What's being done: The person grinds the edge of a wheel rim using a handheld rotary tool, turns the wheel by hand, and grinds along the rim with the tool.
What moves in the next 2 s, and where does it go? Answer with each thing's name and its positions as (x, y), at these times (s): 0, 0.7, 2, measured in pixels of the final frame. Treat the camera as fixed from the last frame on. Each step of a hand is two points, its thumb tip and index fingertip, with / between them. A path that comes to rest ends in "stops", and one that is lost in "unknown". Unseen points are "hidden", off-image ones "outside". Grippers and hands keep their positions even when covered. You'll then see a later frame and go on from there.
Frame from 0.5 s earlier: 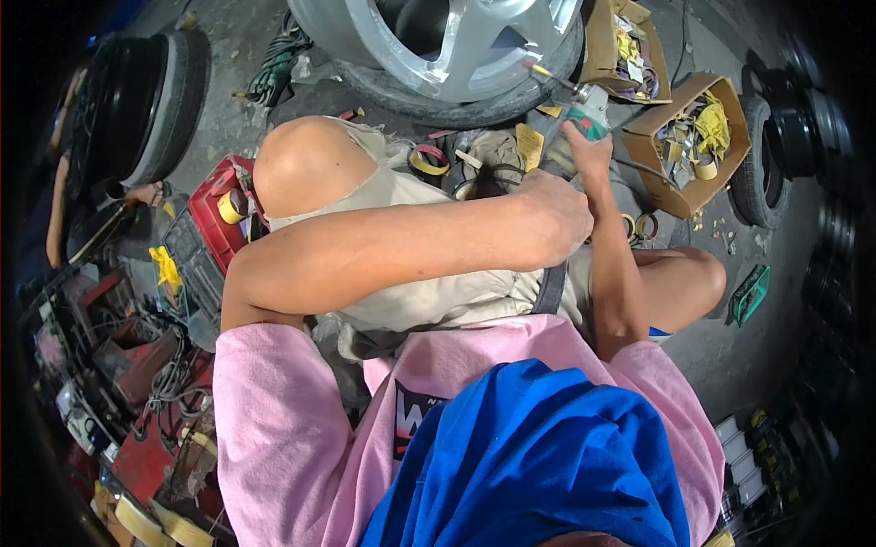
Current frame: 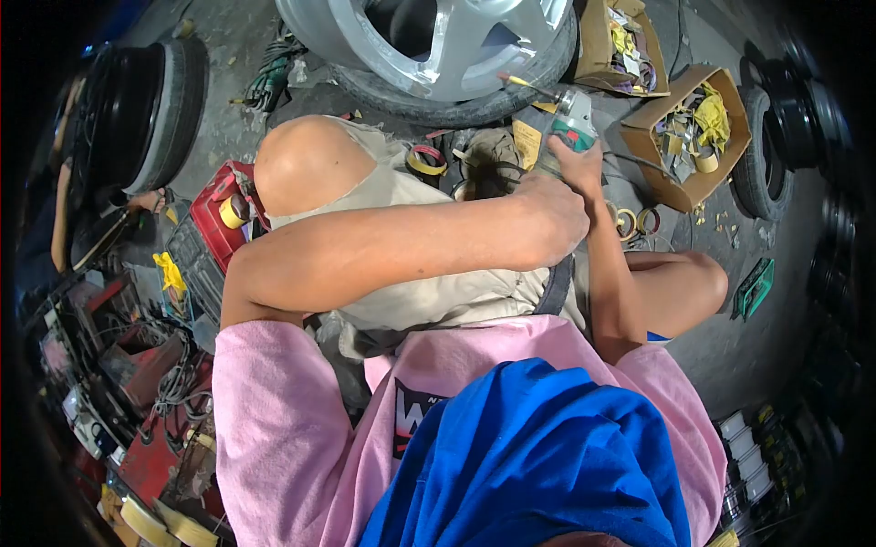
green and gray rotary grinder: (569, 133) (572, 129) (582, 110)
right hand: (547, 140)/(576, 137) (550, 133)/(588, 130) (558, 108)/(599, 116)

